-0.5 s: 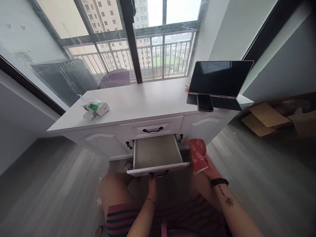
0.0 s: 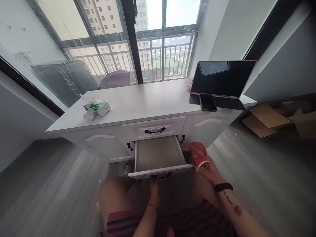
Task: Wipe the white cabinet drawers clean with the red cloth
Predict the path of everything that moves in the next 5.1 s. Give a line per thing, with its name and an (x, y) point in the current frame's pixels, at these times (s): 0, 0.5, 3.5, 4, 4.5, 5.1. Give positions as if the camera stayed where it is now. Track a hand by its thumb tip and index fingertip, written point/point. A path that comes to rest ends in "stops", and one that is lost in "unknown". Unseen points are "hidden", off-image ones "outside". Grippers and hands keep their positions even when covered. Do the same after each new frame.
red cloth: hidden (166, 150) hidden (139, 175) (178, 168) (178, 173)
left hand: (158, 174)/(159, 173) (158, 171)/(155, 170) (155, 168)/(154, 166) (163, 165)/(162, 164) (161, 174)/(162, 175) (162, 174)/(160, 175)

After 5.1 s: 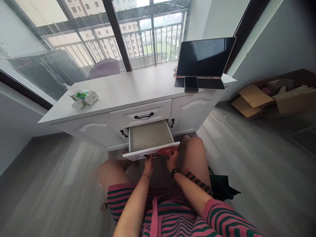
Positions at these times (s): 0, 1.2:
red cloth: (167, 151) (143, 153)
right hand: (168, 157)/(167, 155) (145, 154)/(143, 152)

